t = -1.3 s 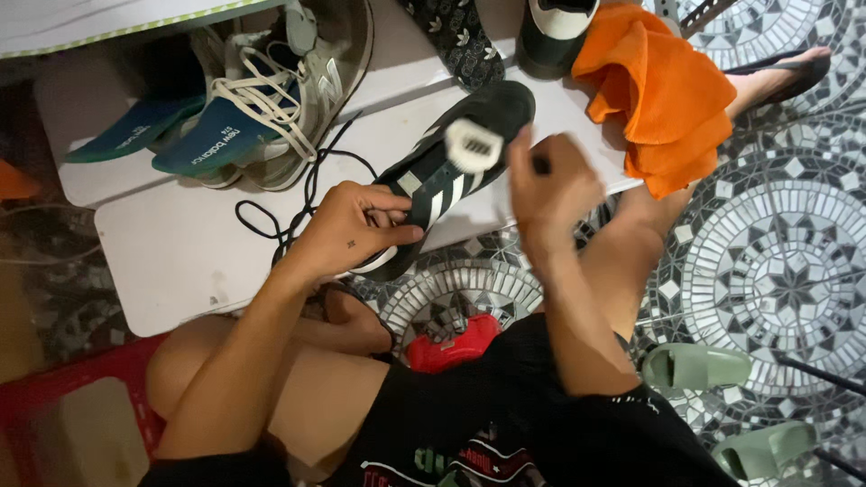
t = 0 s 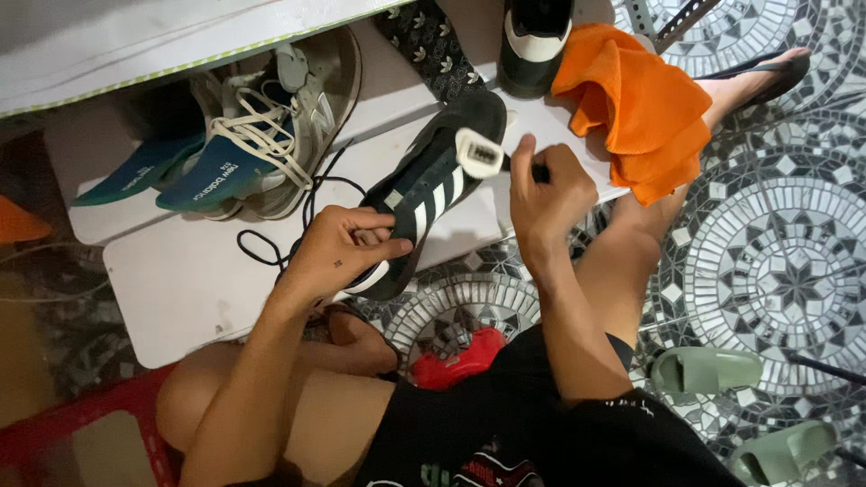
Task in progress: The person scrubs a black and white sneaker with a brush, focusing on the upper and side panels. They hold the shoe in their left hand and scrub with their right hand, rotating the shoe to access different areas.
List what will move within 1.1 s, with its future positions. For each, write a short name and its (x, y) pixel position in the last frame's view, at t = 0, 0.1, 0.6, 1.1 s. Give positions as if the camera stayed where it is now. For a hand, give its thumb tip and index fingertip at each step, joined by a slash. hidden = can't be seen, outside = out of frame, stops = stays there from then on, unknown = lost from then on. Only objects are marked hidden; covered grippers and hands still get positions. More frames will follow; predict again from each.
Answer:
white-headed brush with black handle: (489, 157) (478, 182) (468, 187) (459, 177)
right hand: (529, 142)/(530, 175) (513, 160)/(515, 193) (505, 152)/(512, 185) (500, 142)/(509, 178)

